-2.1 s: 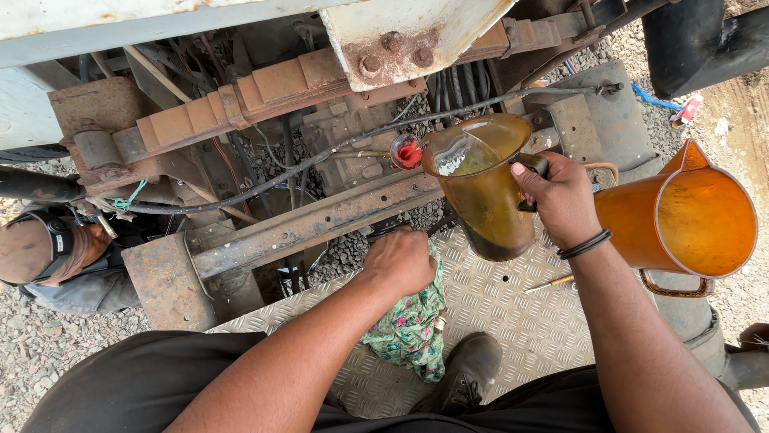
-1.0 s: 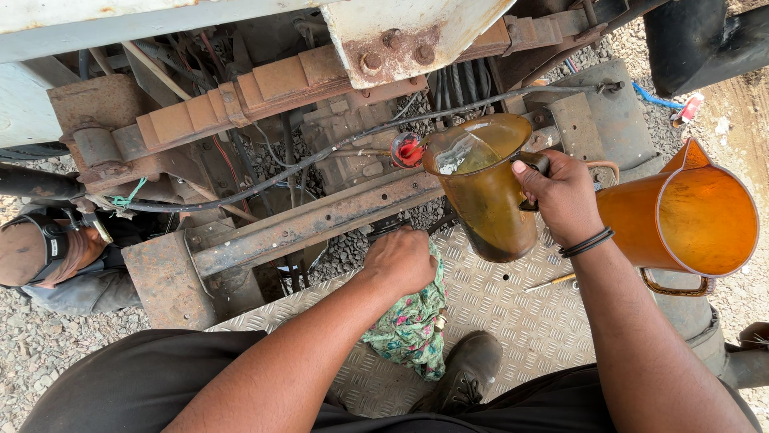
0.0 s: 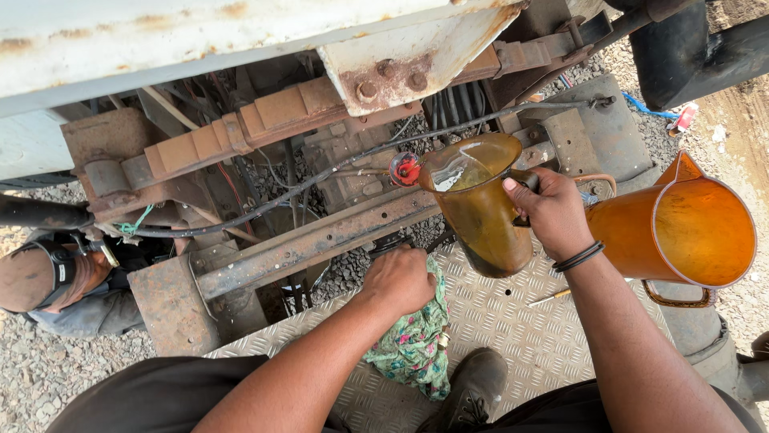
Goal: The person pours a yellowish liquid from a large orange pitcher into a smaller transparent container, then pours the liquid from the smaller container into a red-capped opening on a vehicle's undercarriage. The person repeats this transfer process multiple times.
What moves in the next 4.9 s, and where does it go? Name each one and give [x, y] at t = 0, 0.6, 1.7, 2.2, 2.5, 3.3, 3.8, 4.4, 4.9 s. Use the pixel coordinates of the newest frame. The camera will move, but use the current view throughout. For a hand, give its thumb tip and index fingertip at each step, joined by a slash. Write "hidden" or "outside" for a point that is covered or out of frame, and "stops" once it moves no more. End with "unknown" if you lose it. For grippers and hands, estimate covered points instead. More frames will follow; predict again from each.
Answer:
left hand: [431, 276]/[416, 268] [429, 279]/[413, 273] [426, 280]/[410, 273] [427, 279]/[411, 270] [429, 279]/[412, 270] [428, 279]/[419, 256] stops

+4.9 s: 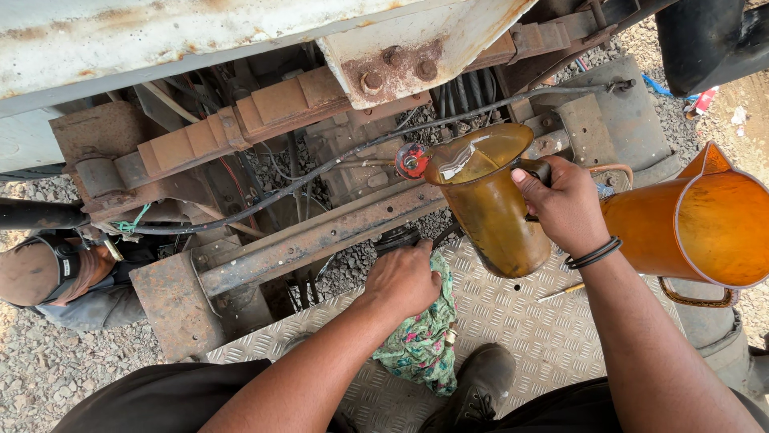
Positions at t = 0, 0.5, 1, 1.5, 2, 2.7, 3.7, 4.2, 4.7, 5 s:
small translucent amber jug: [489, 196] [486, 194] [478, 197] [469, 198] [486, 182] [505, 167] [499, 155] [494, 172] [495, 181] [496, 181]
left hand: [434, 275]/[422, 249] [436, 276]/[424, 244] [439, 260]/[420, 221] [443, 237]/[413, 184] [459, 215]/[450, 175] [483, 203]/[477, 172] [496, 198]/[460, 166] [502, 233]/[452, 168] [503, 233]/[448, 175] [498, 228]/[443, 167]
right hand: [513, 173]/[526, 186] [511, 176]/[522, 186] [508, 201]/[511, 203] [505, 212]/[503, 217] [528, 201]/[529, 209] [548, 194]/[545, 198] [537, 177]/[532, 177] [532, 180]/[532, 176] [527, 181]/[528, 179] [522, 175]/[527, 166]

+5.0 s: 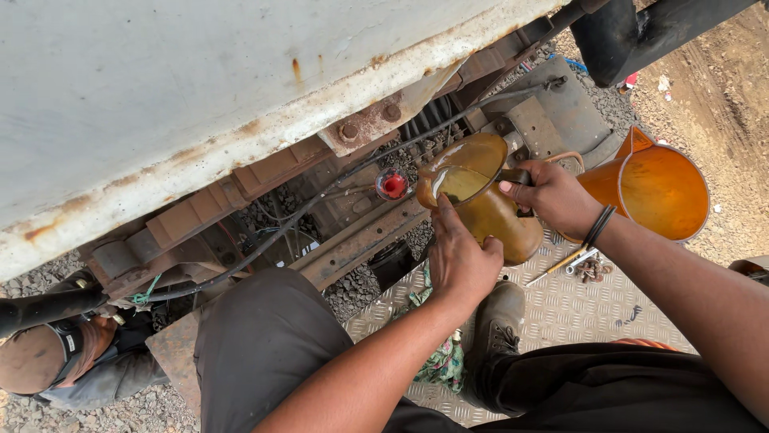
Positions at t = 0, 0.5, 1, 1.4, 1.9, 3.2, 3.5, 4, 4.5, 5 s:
right hand: [501, 187]/[503, 177] [496, 179]/[505, 185] [490, 177]/[499, 180] stops

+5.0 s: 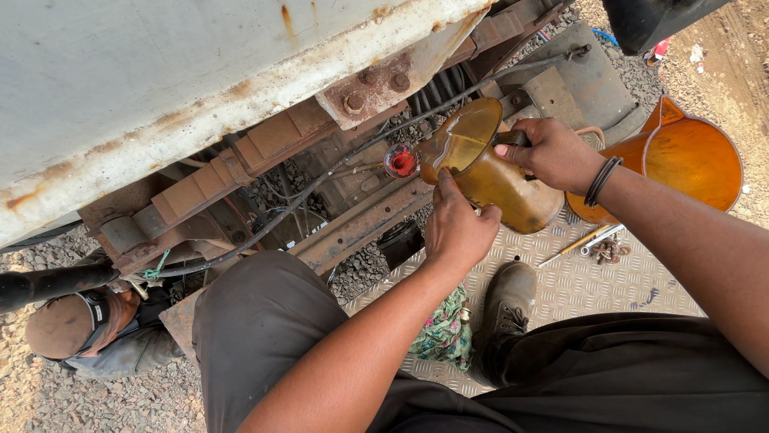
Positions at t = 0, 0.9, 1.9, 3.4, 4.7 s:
right hand: [495, 152]/[510, 153] [496, 151]/[515, 157] [494, 150]/[514, 154] [494, 141]/[518, 140] [493, 137]/[517, 129]

